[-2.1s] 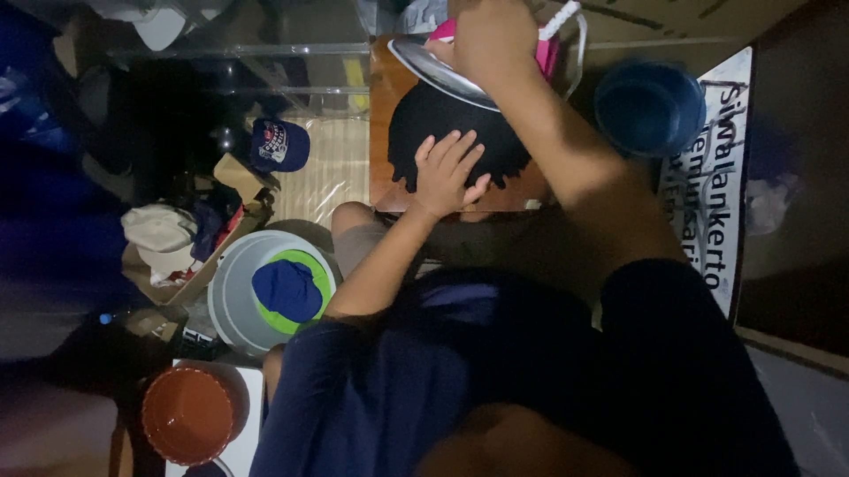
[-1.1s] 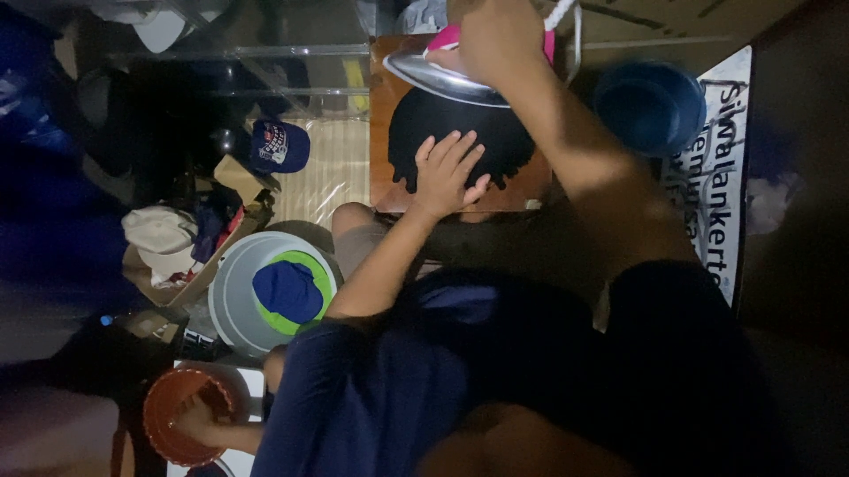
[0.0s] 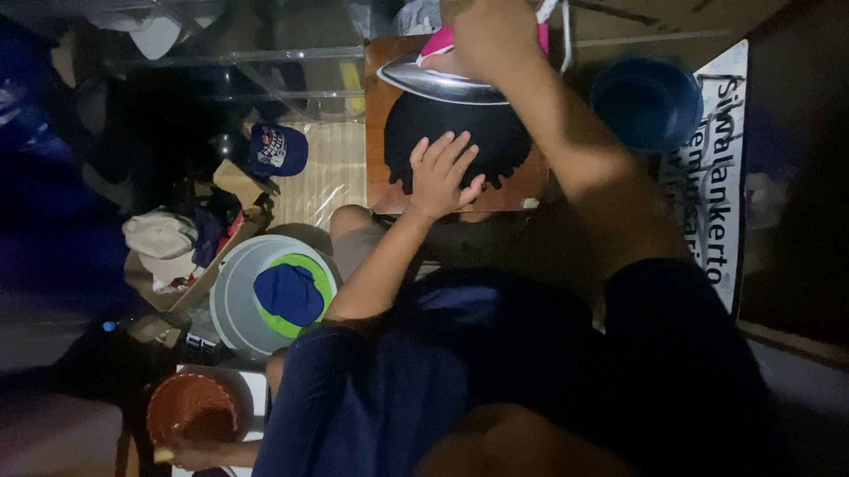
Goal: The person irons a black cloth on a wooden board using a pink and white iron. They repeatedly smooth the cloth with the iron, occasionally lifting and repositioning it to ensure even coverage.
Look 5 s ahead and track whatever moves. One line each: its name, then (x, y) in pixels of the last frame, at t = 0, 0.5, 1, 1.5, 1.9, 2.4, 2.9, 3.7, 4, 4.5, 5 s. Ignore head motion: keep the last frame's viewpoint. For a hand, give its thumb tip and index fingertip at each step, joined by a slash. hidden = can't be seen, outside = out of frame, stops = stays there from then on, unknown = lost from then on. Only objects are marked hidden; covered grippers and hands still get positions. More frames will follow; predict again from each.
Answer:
pink and white iron: (458, 64) (464, 64) (471, 59) (468, 59) (468, 58) (468, 61) (470, 61) (470, 64) (473, 61) (471, 67) (478, 64)
right hand: (424, 65)/(471, 36) (424, 49)/(479, 44) (431, 42)/(474, 14) (427, 44)/(487, 36) (428, 40)/(485, 33) (427, 50)/(491, 38) (428, 44)/(485, 45) (430, 52)/(492, 42) (430, 49)/(495, 51) (433, 58)/(497, 41) (433, 47)/(497, 47)

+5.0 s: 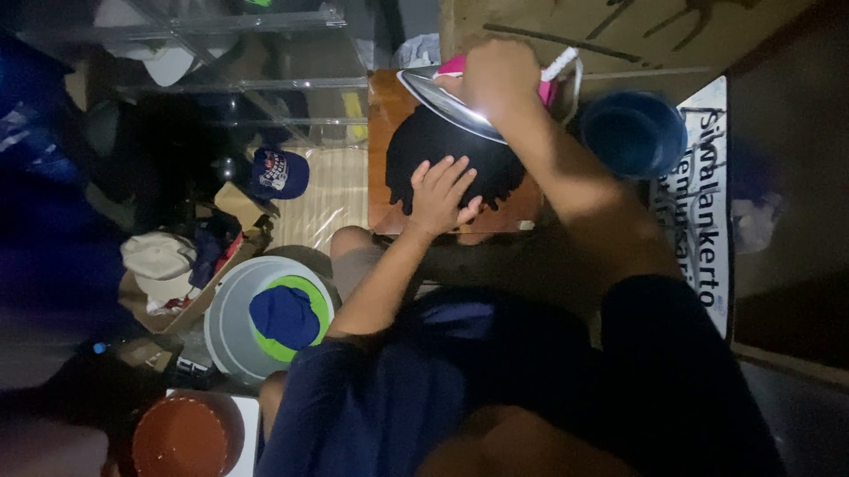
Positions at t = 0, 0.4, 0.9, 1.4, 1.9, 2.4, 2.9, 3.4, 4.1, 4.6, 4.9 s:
pink and white iron: (471, 95) (499, 122) (522, 136) (483, 104) (480, 101) (532, 150) (513, 123) (489, 95) (529, 160) (491, 91) (485, 85)
right hand: (430, 80)/(489, 81) (471, 99)/(526, 115) (504, 116)/(535, 111) (452, 80)/(507, 88) (449, 80)/(499, 76) (519, 121)/(546, 136) (496, 99)/(531, 98) (467, 65)/(504, 56) (513, 131)/(542, 145) (466, 57)/(501, 51) (463, 54)/(495, 47)

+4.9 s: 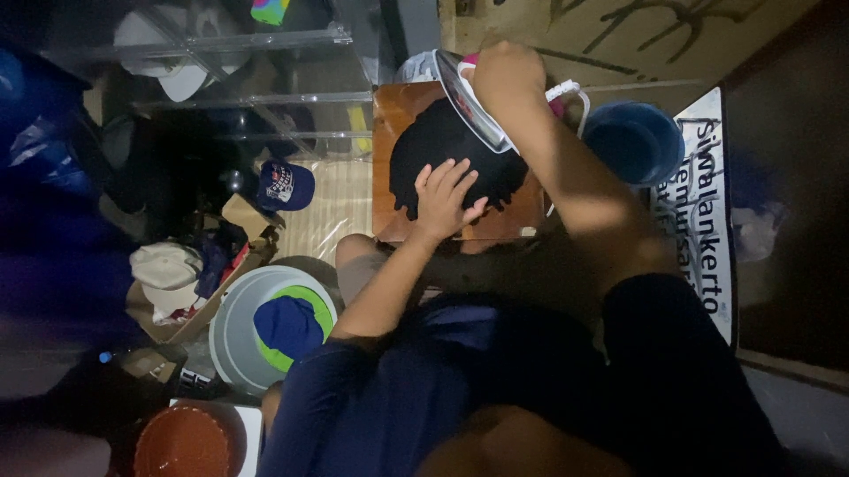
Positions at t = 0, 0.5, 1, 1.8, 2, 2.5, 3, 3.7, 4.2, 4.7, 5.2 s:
pink and white iron: (484, 99) (517, 151) (525, 160) (480, 100) (494, 124) (524, 169) (486, 107) (509, 142) (520, 155) (483, 100) (524, 160)
right hand: (463, 71)/(493, 63) (503, 133)/(533, 133) (514, 129)/(536, 146) (455, 69)/(486, 66) (474, 101)/(509, 106) (514, 150)/(538, 154) (462, 77)/(495, 77) (491, 115)/(524, 107) (510, 122)/(534, 124) (466, 64)/(492, 68) (511, 139)/(538, 132)

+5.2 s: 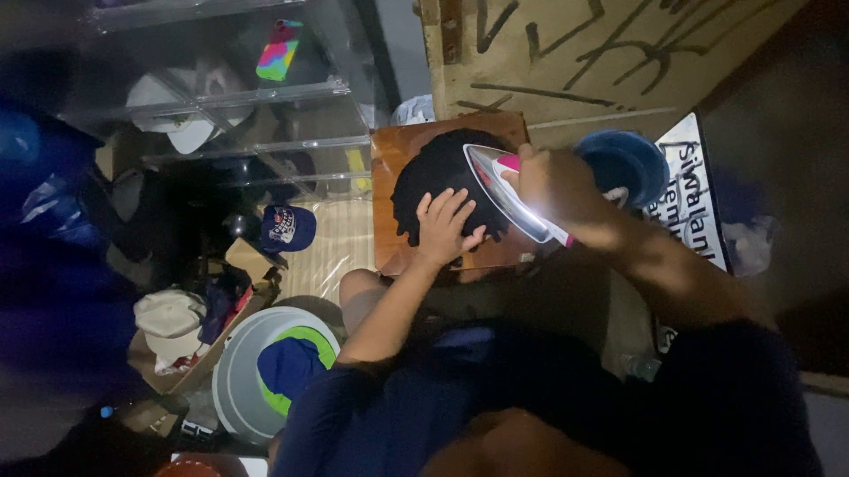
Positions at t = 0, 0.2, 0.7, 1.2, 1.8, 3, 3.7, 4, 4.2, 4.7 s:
pink and white iron: (517, 189) (517, 186) (470, 131) (504, 174) (495, 162) (514, 183) (474, 134) (500, 163) (528, 184) (504, 159)
right hand: (504, 171)/(528, 164) (505, 163)/(529, 163) (439, 105)/(466, 100) (490, 158)/(514, 154) (484, 138)/(509, 148) (503, 162)/(528, 153) (447, 114)/(482, 106) (489, 142)/(511, 135) (517, 168)/(540, 167) (493, 135)/(529, 142)

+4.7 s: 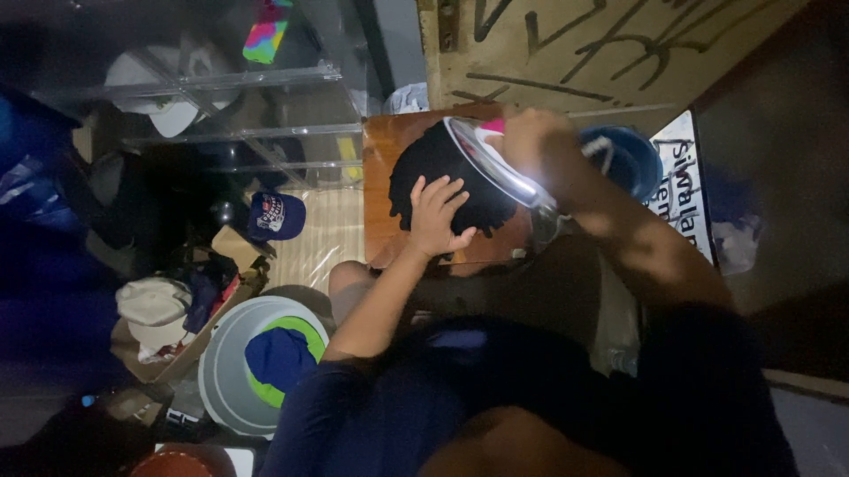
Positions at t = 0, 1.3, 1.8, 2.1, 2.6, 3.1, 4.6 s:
pink and white iron: (501, 156) (570, 183) (530, 127) (499, 125) (499, 137) (500, 136) (511, 122)
left hand: (478, 228)/(468, 196) (454, 232)/(451, 208) (421, 254)/(407, 224) (438, 263)/(406, 229) (433, 264)/(408, 232) (434, 263)/(382, 237) (374, 202)/(378, 213)
right hand: (490, 131)/(528, 139) (571, 178)/(584, 181) (531, 133)/(543, 130) (498, 133)/(508, 127) (498, 153)/(502, 149) (507, 161)/(530, 131) (505, 190)/(508, 185)

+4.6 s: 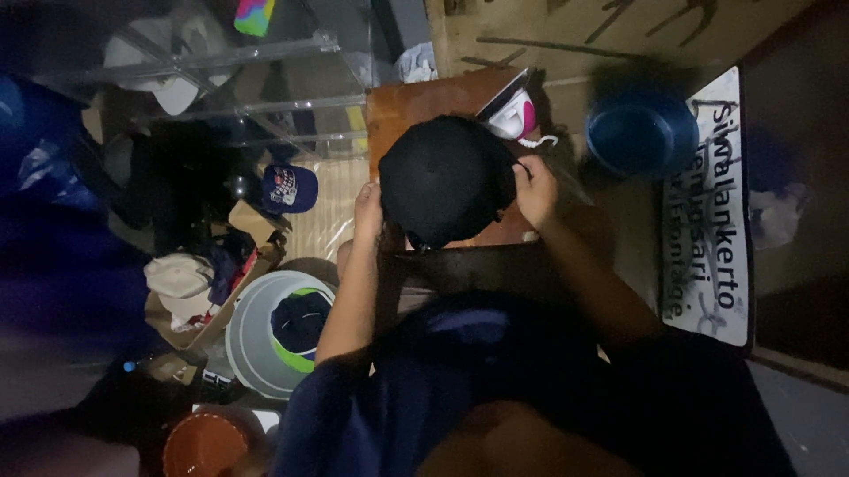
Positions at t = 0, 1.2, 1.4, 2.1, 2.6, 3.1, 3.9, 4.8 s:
black cloth: (446, 180) (472, 178) (466, 181) (542, 214) (522, 223) (405, 192) (422, 158) (431, 157)
left hand: (378, 180)/(383, 191) (389, 215)/(365, 186) (385, 218)/(364, 185) (382, 160)/(359, 118) (322, 174)/(290, 132) (254, 162)/(199, 112) (393, 197)/(390, 189) (402, 205)/(398, 195)
right hand: (517, 165)/(520, 159) (529, 179)/(531, 175) (528, 180)/(530, 186) (588, 137)/(588, 134) (585, 141)/(582, 132) (598, 46)/(600, 68) (486, 164)/(501, 146) (539, 171)/(546, 164)

